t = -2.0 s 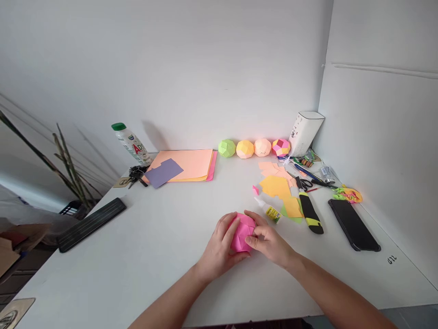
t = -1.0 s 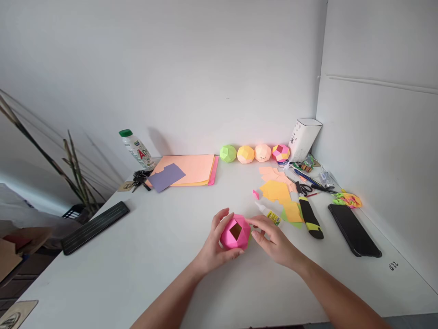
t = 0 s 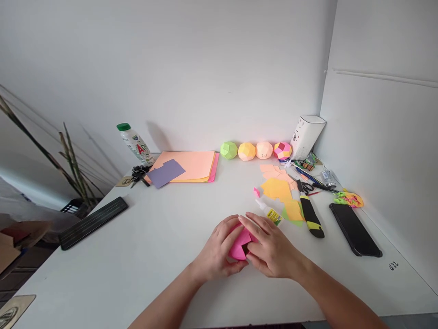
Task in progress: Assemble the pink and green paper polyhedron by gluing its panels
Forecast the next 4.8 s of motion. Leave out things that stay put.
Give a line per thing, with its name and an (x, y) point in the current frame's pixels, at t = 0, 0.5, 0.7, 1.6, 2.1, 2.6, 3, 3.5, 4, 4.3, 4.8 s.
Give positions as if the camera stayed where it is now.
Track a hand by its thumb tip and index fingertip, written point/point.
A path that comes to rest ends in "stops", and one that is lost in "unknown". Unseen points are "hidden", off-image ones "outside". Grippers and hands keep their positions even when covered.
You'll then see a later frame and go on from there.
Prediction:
pink and green paper polyhedron: (241, 243) (241, 243) (241, 242) (242, 240) (240, 232) (239, 231) stops
small folded pink paper panel: (257, 193) (257, 193) (257, 193) (257, 193) (257, 193) (257, 193) (257, 192) (275, 215) (256, 257) (257, 265) (254, 274)
left hand: (246, 258)/(248, 225) (246, 258)/(249, 225) (247, 258)/(248, 225) (244, 257)/(244, 220) (243, 254)/(239, 213) (225, 223)/(227, 207) (216, 213)/(223, 215) (222, 245)/(220, 256) (255, 262)/(255, 270) (261, 269)/(254, 270) (257, 270)/(242, 272)
right hand: (250, 251)/(251, 256) (250, 250)/(250, 255) (249, 249)/(249, 253) (254, 239)/(247, 250) (255, 232)/(247, 229) (262, 215)/(256, 218) (256, 187)/(258, 183) (272, 210)/(270, 214) (261, 257)/(254, 265) (260, 263)/(256, 273) (276, 225)/(264, 214)

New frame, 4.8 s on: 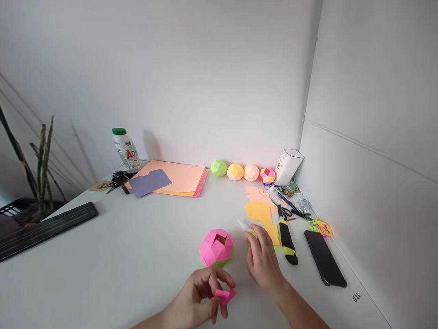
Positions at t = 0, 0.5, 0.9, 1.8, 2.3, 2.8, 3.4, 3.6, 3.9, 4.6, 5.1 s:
small folded pink paper panel: (225, 295) (221, 311) (227, 289) (225, 288) (224, 290) stops
small glue bottle with yellow label: (248, 229) (252, 232) (267, 252) (249, 267) (248, 266) (248, 269) (247, 273) (248, 274) (248, 273) (250, 273) (251, 269)
left hand: (229, 294)/(213, 298) (228, 318)/(215, 301) (230, 287)/(225, 290) (232, 284)/(225, 300) (232, 286)/(224, 302) (233, 286)/(223, 302) (233, 290)/(223, 303) (233, 288)/(223, 302) (233, 288)/(223, 302) (232, 286)/(223, 301) (229, 290)/(223, 305)
right hand: (253, 248)/(243, 235) (254, 236)/(252, 229) (272, 259)/(272, 247) (261, 292)/(257, 265) (259, 296)/(256, 265) (259, 308)/(255, 269) (258, 316)/(255, 273) (258, 321)/(255, 275) (258, 319)/(255, 274) (265, 319)/(258, 273) (269, 308)/(260, 268)

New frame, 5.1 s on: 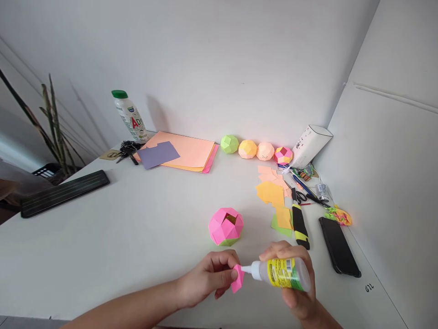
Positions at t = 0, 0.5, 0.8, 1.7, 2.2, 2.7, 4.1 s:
small glue bottle with yellow label: (280, 272) (278, 275) (277, 273) (276, 274) (276, 276) (278, 279) (281, 263)
left hand: (241, 272)/(234, 283) (244, 278)/(234, 284) (244, 280)/(234, 285) (244, 282)/(234, 286) (244, 278)/(233, 283) (242, 274)/(231, 280) (237, 281)/(232, 273)
right hand: (290, 307)/(280, 259) (286, 310)/(275, 261) (283, 306)/(273, 259) (285, 308)/(272, 260) (284, 311)/(272, 261) (287, 317)/(274, 264) (305, 281)/(279, 251)

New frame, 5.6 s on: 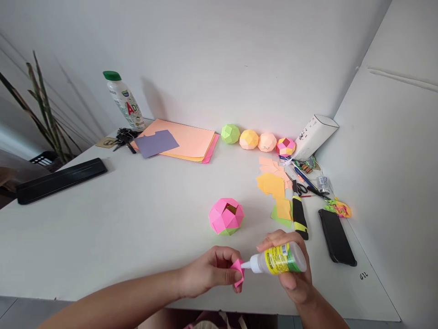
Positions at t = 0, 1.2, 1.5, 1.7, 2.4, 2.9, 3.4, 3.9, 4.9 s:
small folded pink paper panel: (237, 273) (238, 272) (238, 272) (238, 272) (237, 269) (230, 268) (231, 269) (230, 276) (233, 260)
small glue bottle with yellow label: (277, 260) (277, 263) (278, 260) (276, 256) (279, 251) (281, 220) (272, 212) (270, 206) (270, 214)
left hand: (246, 277)/(239, 283) (244, 277)/(238, 279) (245, 277)/(239, 280) (245, 276)/(238, 279) (242, 274)/(236, 277) (235, 277)/(227, 279) (234, 280)/(226, 279) (233, 289)/(227, 288) (235, 267)/(238, 274)
right hand: (290, 288)/(275, 249) (284, 289)/(273, 251) (285, 284)/(273, 250) (285, 278)/(273, 246) (297, 258)/(276, 237) (292, 219)/(284, 217) (270, 213)/(282, 227) (268, 211)/(274, 222) (266, 215)/(261, 214)

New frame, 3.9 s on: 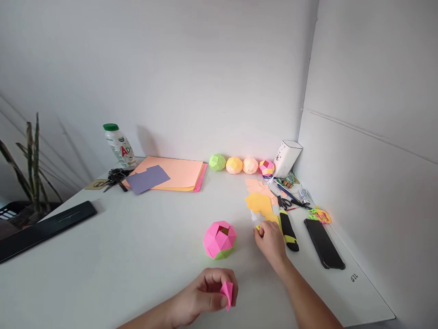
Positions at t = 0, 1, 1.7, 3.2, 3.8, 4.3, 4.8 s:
pink and green paper polyhedron: (220, 240) (220, 240) (220, 240) (221, 243) (221, 248) (220, 247) (220, 253)
small folded pink paper panel: (227, 293) (227, 277) (230, 273) (247, 238) (251, 244) (253, 230) (244, 236)
left hand: (230, 303)/(225, 308) (230, 282)/(233, 291) (231, 279)/(239, 292) (217, 243)/(213, 224) (213, 244)/(222, 233) (211, 234)/(226, 233) (212, 232)/(228, 239)
right hand: (257, 228)/(264, 236) (254, 230)/(251, 230) (236, 278)/(232, 276) (252, 230)/(250, 241) (253, 238)/(255, 247) (253, 236)/(256, 238) (247, 240)/(249, 240)

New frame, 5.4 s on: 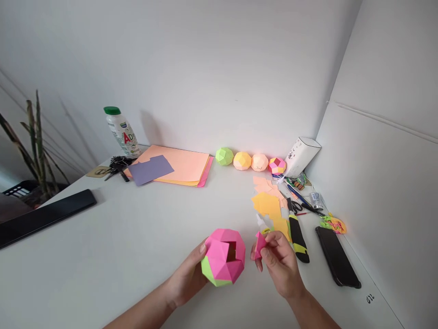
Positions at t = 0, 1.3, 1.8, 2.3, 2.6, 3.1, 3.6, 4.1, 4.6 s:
pink and green paper polyhedron: (224, 258) (231, 292) (224, 261) (224, 256) (224, 257) (224, 259) stops
small folded pink paper panel: (259, 246) (240, 249) (223, 229) hidden hidden hidden hidden hidden hidden
small glue bottle with yellow label: (264, 228) (264, 228) (264, 231) (271, 229) (281, 227) (261, 239) (258, 242) (260, 236) (264, 230)
left hand: (208, 240)/(228, 245) (216, 280)/(247, 255) (214, 259)/(230, 232) (218, 243)/(229, 242) (218, 243)/(231, 246) (219, 245)/(235, 244) (220, 249)/(236, 249) stops
right hand: (263, 247)/(265, 245) (241, 255)/(241, 253) (262, 237)/(264, 227) unknown

